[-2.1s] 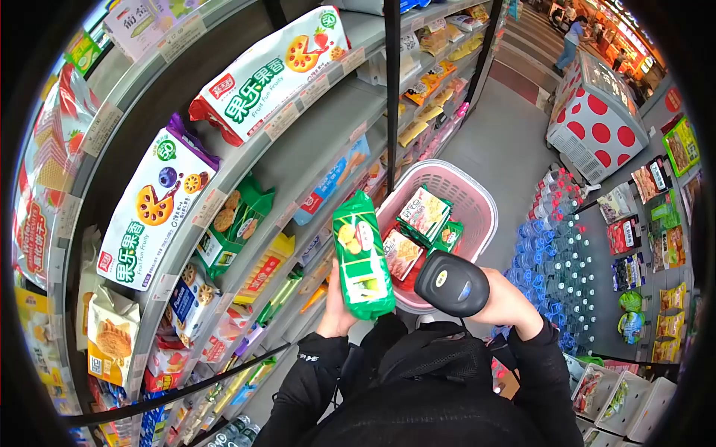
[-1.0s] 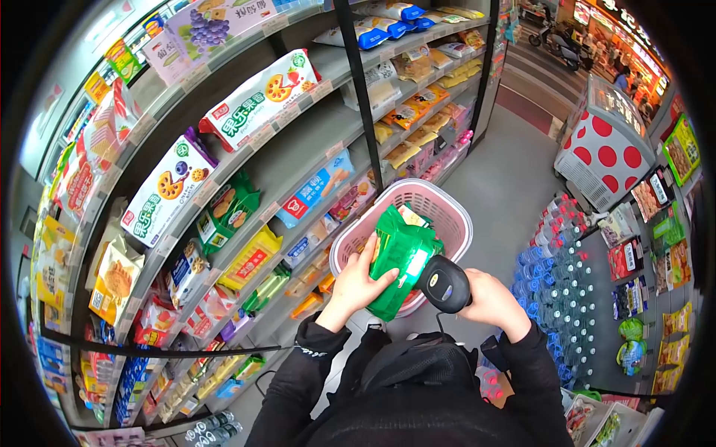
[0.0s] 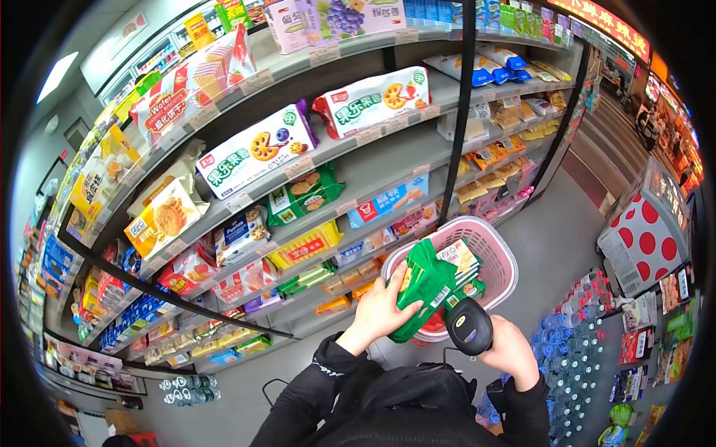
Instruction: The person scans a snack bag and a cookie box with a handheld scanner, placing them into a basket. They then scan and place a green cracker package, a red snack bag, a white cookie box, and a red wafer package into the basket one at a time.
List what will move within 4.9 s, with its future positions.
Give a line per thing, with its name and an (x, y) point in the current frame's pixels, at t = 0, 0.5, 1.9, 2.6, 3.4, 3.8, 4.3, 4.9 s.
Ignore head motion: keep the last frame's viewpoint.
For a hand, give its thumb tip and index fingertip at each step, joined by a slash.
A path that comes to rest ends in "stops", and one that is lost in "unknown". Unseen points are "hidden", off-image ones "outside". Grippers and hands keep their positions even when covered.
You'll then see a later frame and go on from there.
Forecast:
black handheld barcode scanner: (469, 326) (395, 278) (353, 220) (374, 217) (368, 195) (362, 201) (341, 215) (308, 220)
green cracker package: (422, 288) (329, 282) (318, 258) (333, 240) (328, 227) (315, 223) (301, 210) (299, 199)
left hand: (419, 306)/(402, 264) (304, 270)/(330, 273) (322, 250)/(345, 254) (299, 228)/(324, 227) (281, 218)/(302, 221) (289, 232)/(290, 223) (256, 204)/(279, 212) (249, 199)/(267, 211)
right hand: (477, 349)/(478, 328) (378, 308)/(396, 267) (348, 246)/(344, 197) (366, 241)/(362, 215) (357, 217)/(359, 205) (350, 225)/(355, 203) (343, 236)/(338, 204) (327, 236)/(323, 222)

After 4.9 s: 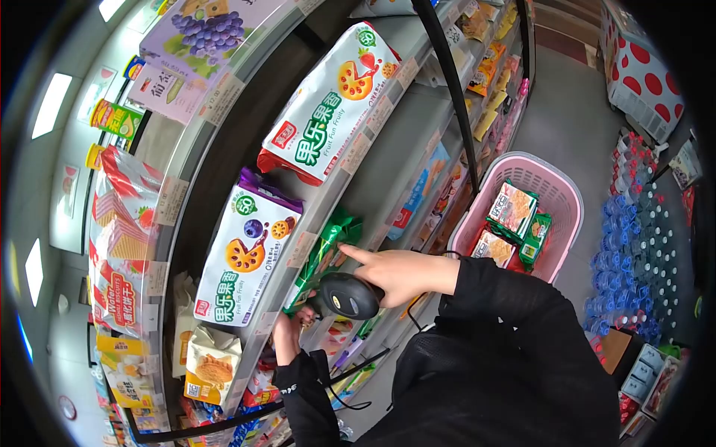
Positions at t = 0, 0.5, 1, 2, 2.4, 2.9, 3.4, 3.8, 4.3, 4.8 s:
black handheld barcode scanner: (349, 296) (351, 284) (348, 276) (319, 293) (351, 327) (467, 353) (543, 344) (587, 305) (626, 264) (632, 269)
green cracker package: (321, 260) (326, 260) (324, 275) (321, 260) (321, 254) stops
left hand: (271, 295)/(297, 291) (288, 290)/(296, 280) (303, 291)/(286, 276) (290, 299)/(281, 287) (305, 309)/(285, 297) (372, 361)/(370, 348) (403, 349)/(403, 336) (464, 307)/(465, 296) (531, 252)/(522, 245) (541, 255)/(528, 246)
right hand: (381, 301)/(366, 288) (380, 292)/(356, 276) (369, 281)/(342, 267) (345, 294)/(334, 284) (381, 334)/(355, 322) (481, 372)/(471, 341) (535, 368)/(544, 339) (584, 328)/(589, 301) (622, 279)/(624, 263) (630, 286)/(630, 271)

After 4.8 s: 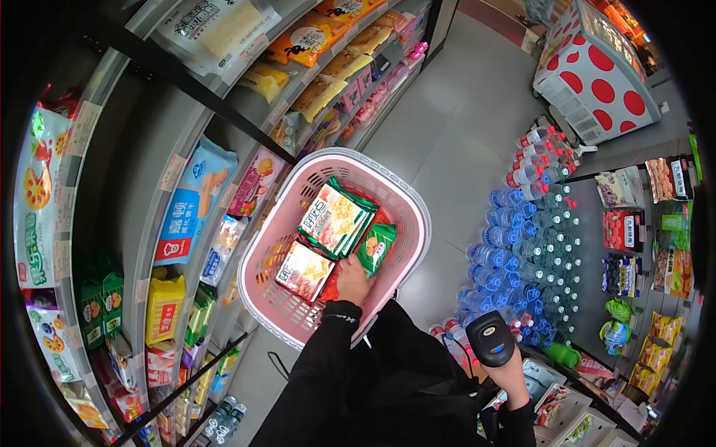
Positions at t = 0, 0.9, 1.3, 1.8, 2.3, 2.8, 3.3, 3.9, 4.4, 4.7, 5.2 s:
black handheld barcode scanner: (490, 339) (461, 340) (403, 394) outside outside (184, 436) (181, 445) (176, 437) (164, 435) (156, 405) (145, 369)
green cracker package: (374, 249) (356, 275) (292, 329) (191, 376) (158, 394) (154, 407) (155, 407) (171, 390) (133, 397) (111, 363) (113, 327)
left hand: (373, 275)/(355, 263) (339, 285)/(341, 255) (247, 336)/(273, 329) (184, 388)/(208, 380) (160, 397)/(176, 405) (157, 412)/(170, 419) (156, 413)/(173, 425) (160, 408)/(157, 389) (137, 419)/(118, 399) (125, 392)/(102, 380) (122, 367)/(100, 353)
right hand: (480, 361)/(488, 340) (452, 362)/(461, 337) (401, 423)/(401, 389) outside/(268, 445) outside/(196, 444) outside/(184, 434) outside/(177, 442) outside/(168, 427) outside/(155, 427) (173, 419)/(147, 397) (163, 385)/(139, 360)

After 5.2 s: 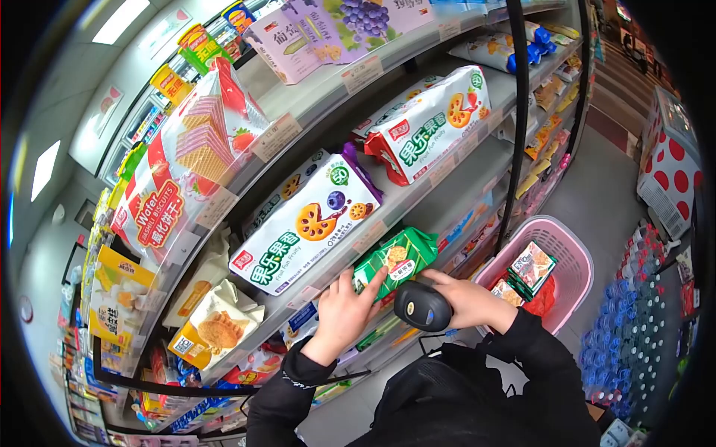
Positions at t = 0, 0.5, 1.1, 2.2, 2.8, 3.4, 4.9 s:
black handheld barcode scanner: (423, 306) (419, 281) (406, 273) (437, 323) (444, 380) (502, 384) (585, 350)
green cracker package: (394, 261) (385, 250) (379, 260) (365, 270) stops
left hand: (374, 303)/(385, 269) (368, 285)/(370, 256) (358, 275)/(350, 252) (366, 355)/(365, 340) (383, 398)/(386, 385) (406, 391)/(407, 377) (452, 383)/(449, 372)
right hand: (439, 324)/(422, 296) (436, 297)/(425, 275) (424, 286)/(410, 268) (434, 347)/(428, 302) (437, 399)/(443, 363) (499, 405)/(503, 369) (581, 367)/(584, 347)

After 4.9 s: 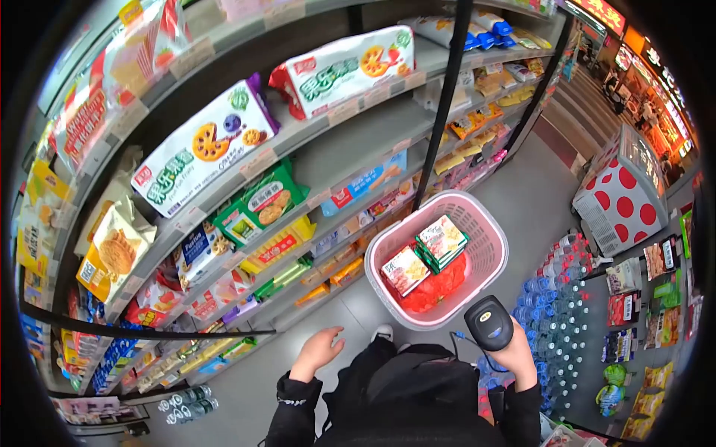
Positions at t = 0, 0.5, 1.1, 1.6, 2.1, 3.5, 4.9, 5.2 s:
black handheld barcode scanner: (489, 323) (479, 314) (524, 261) (547, 250) (544, 246) (471, 247) (489, 239) (520, 242)
dark red biscuit package: (405, 270) (405, 270) (407, 265) (403, 272) (405, 266) (409, 263) (371, 147) (347, 140)
left hand: (344, 341)/(342, 330) (350, 317)/(350, 305) (418, 281)/(416, 266) (421, 283)/(406, 248) (416, 276)/(404, 243) (424, 278)/(405, 247) (371, 174)/(365, 124) (349, 150)/(341, 121)
right hand: (485, 340)/(489, 320) (475, 332)/(478, 310) (523, 275)/(522, 260) (547, 260)/(545, 244) (545, 257)/(542, 243) (479, 271)/(465, 240) (485, 270)/(480, 230) (517, 267)/(512, 233)

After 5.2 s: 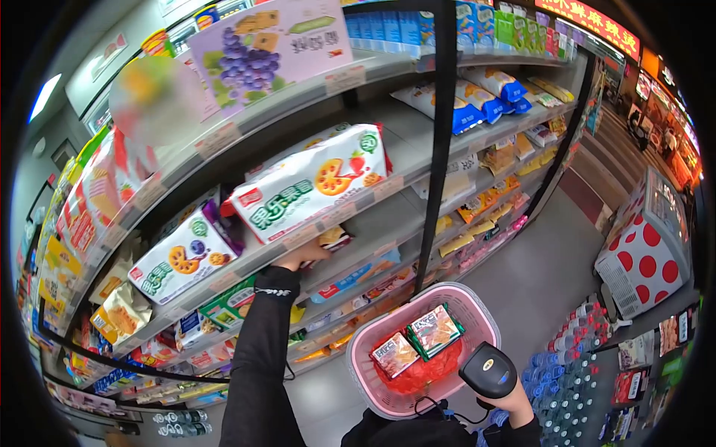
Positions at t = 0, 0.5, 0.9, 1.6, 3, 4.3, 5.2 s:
black handheld barcode scanner: (488, 371) (499, 361) (500, 367) (506, 386) (438, 392) (478, 363) (487, 368)
dark red biscuit package: (329, 239) (322, 237) (312, 243) (312, 243) (312, 243) hidden hidden
dark red biscuit package: (395, 354) (395, 354) (395, 354) (398, 349) (380, 373) (331, 235) (334, 241)
left hand: (327, 254)/(323, 219) (322, 254)/(316, 219) (410, 347)/(410, 337) (405, 367)/(399, 333) (373, 403)/(379, 349) (329, 248)/(316, 224) (350, 268)/(354, 238)
right hand: (475, 398)/(483, 359) (492, 384)/(495, 349) (493, 387)/(495, 357) (497, 402)/(501, 379) (437, 422)/(431, 384) (472, 391)/(473, 352) (481, 390)/(481, 361)

